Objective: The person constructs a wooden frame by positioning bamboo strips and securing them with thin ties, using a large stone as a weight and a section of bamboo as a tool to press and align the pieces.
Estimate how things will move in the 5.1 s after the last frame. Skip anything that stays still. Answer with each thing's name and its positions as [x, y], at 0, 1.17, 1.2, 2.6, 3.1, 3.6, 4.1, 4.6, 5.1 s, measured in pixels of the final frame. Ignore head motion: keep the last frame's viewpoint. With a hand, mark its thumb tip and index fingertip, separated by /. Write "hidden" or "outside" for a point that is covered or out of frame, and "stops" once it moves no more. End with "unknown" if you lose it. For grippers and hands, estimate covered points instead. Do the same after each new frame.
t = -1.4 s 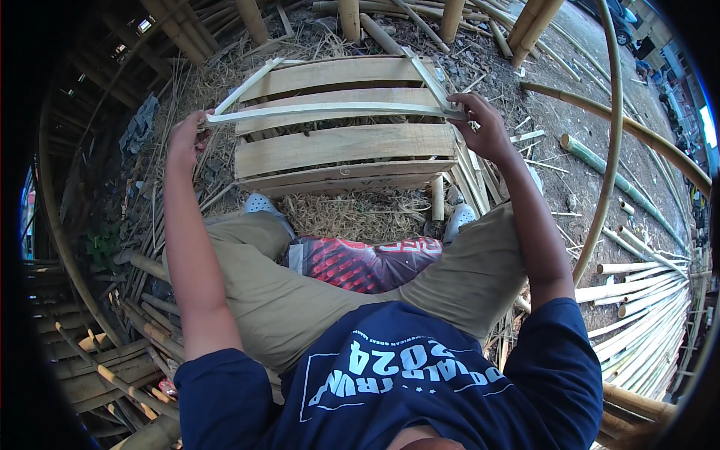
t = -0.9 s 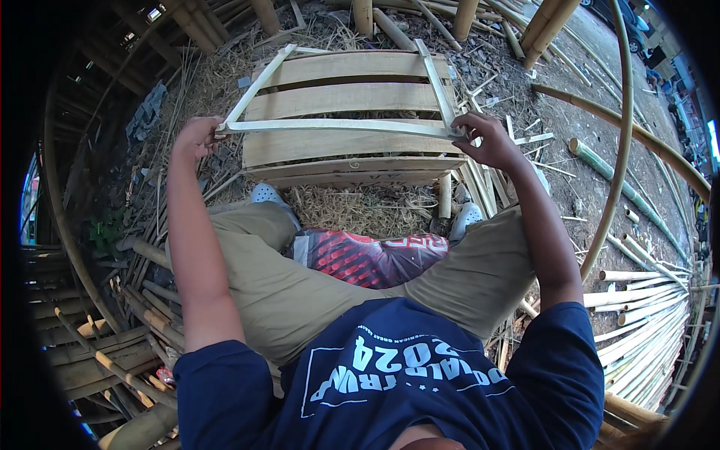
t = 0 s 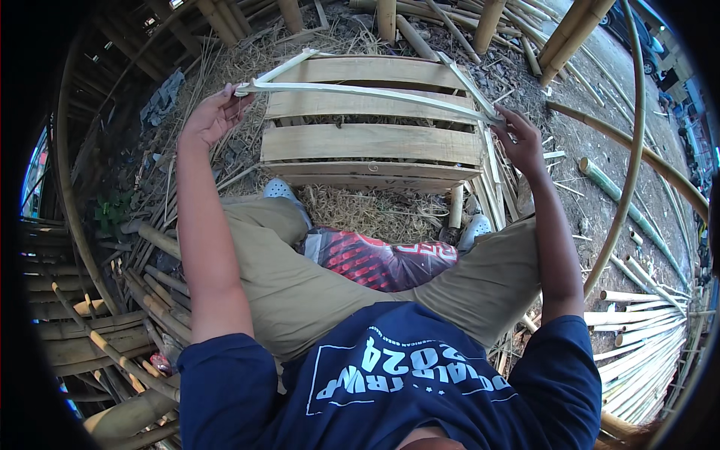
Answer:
rectangular bamboo strip frame: [371, 81] [371, 108] [373, 107] [376, 97] [366, 100] [363, 102] [370, 104] stops
short thick bamboo section: [456, 206] [456, 206] [456, 206] [450, 208] [477, 188] [546, 113] [535, 110] [529, 117] [524, 119]
left hand: [230, 85]/[241, 87] [327, 128]/[332, 110] [343, 134]/[349, 115] [426, 182]/[444, 165] [435, 175]/[441, 165] stops
right hand: [493, 127]/[494, 104] [450, 181]/[448, 162] [450, 182]/[449, 162] [441, 228]/[453, 224] [463, 205]/[464, 208] [535, 151]/[533, 150] [526, 152]/[519, 146] [519, 158]/[512, 156] [514, 158]/[509, 157]

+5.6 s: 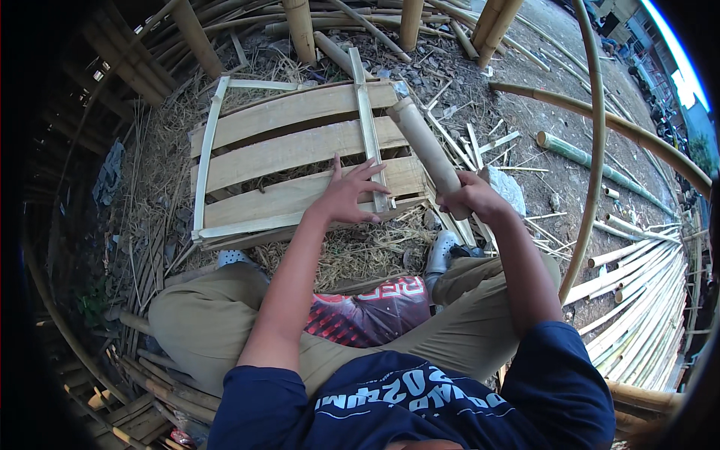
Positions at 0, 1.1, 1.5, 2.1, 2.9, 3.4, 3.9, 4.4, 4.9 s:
short thick bamboo section: [428, 155] [435, 160] [419, 189] [423, 193] [417, 201] [410, 209] [406, 227] [399, 220] [402, 217]
left hand: [377, 222]/[386, 193] [366, 209]/[382, 173] [378, 206]/[380, 171] [379, 204]/[377, 169] [375, 202]/[377, 170] [376, 203]/[376, 169] [362, 208]/[384, 165] [359, 206]/[378, 157] [360, 208]/[378, 158]
right hand: [438, 199]/[438, 189] [436, 216]/[434, 192] [451, 217]/[451, 198] [461, 212]/[462, 197] [464, 213]/[458, 196] [418, 252]/[439, 236] [412, 264]/[433, 255] [405, 255]/[425, 249] [401, 253]/[422, 248]

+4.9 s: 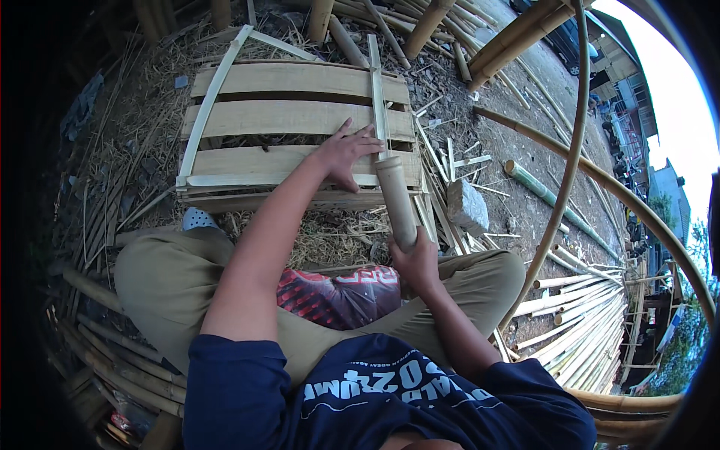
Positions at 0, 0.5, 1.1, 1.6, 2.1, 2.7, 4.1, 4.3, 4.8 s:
short thick bamboo section: [397, 205] [415, 204] [394, 206] [400, 205] [408, 209] [399, 205] [460, 168] [428, 189] [462, 176]
left hand: [352, 189]/[382, 145] [351, 187]/[382, 144] [352, 188]/[382, 145] [352, 189]/[382, 146] [350, 189]/[380, 148] [350, 187]/[382, 145] [352, 187]/[382, 145] [353, 187]/[383, 145] [354, 186]/[384, 120]
right hand: [391, 238]/[410, 237] [397, 233]/[417, 230] [391, 237]/[409, 235] [392, 238]/[412, 238] [396, 238]/[415, 237] [391, 236]/[409, 238] [425, 210]/[444, 214] [417, 222]/[438, 223] [433, 213]/[453, 217]

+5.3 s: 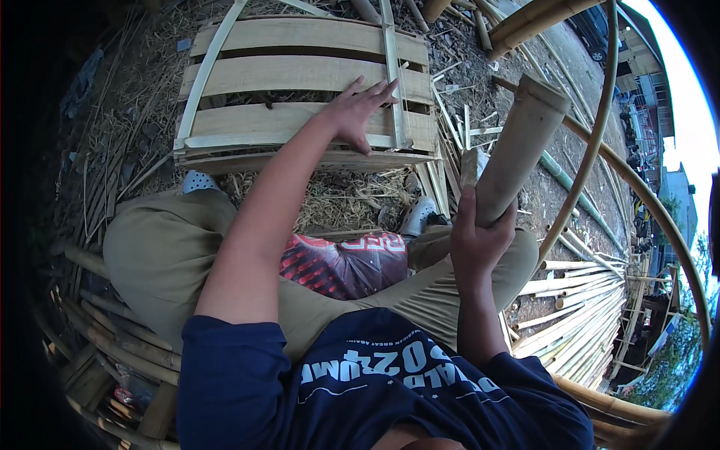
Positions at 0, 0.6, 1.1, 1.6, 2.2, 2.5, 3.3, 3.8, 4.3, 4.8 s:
rectangular bamboo strip frame: [298, 71] [305, 65] [303, 71] [305, 71] [324, 55] [332, 54] [328, 59] [322, 71] [306, 73] [302, 72]
short thick bamboo section: [518, 153] [427, 170] [458, 162] [547, 128] [530, 156] [524, 167] [408, 234] stops
left hand: [367, 151]/[400, 80] [367, 147]/[403, 79] [366, 149]/[401, 79] [362, 153]/[399, 85] [369, 123]/[388, 100] [369, 106]/[393, 82] [387, 136]/[383, 105] [372, 157]/[378, 141] [225, 59]/[219, 28] [180, 81]/[176, 76]
right hand: [453, 188]/[473, 193] [427, 202]/[450, 201] [433, 197]/[457, 201] [495, 152]/[507, 162] [491, 143]/[482, 158] [484, 152]/[474, 164] [422, 176]/[426, 179] [427, 109]/[398, 117] [381, 125]/[376, 123] [376, 137]/[372, 132]

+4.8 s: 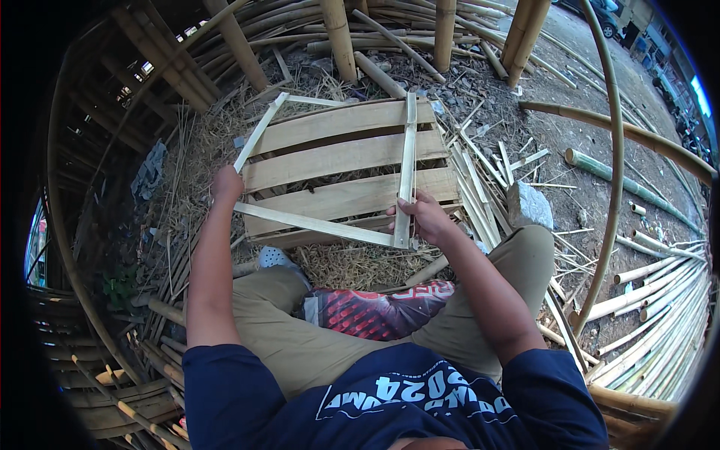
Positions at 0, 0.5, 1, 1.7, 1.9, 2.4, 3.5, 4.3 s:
rectangular bamboo strip frame: [328, 160] [323, 155] [323, 154] [322, 160] [330, 170] [343, 172] stops
left hand: [238, 180]/[234, 176] [223, 167]/[221, 165] [222, 162]/[216, 160] [217, 158]/[212, 151] [228, 159]/[227, 153] [253, 141]/[252, 129] [289, 242]/[268, 236] [276, 242]/[263, 221]
right hand: [398, 200]/[397, 196] [388, 217]/[388, 212] [380, 229]/[382, 223] [367, 237]/[368, 231] [382, 221]/[380, 229] [377, 233]/[383, 226] [447, 181]/[453, 177] [471, 190]/[467, 184]

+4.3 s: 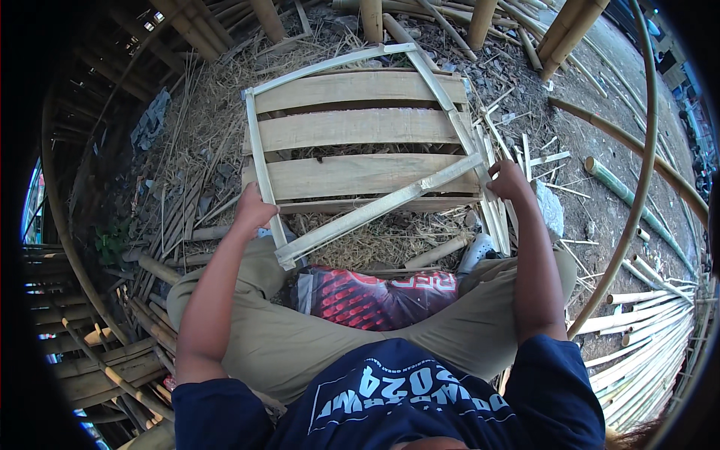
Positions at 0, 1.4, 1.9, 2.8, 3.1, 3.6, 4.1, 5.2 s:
rectangular bamboo strip frame: [360, 137] [367, 110] [361, 111] stops
left hand: [276, 208]/[265, 184] [371, 161]/[378, 132] [402, 190]/[413, 174] [421, 210]/[432, 186] [434, 210]/[443, 187] [472, 342]/[494, 338] outside [519, 396]/[501, 384]
right hand: [493, 184]/[490, 176] [442, 201]/[449, 197] [448, 197]/[450, 182] [443, 195]/[448, 190] stops

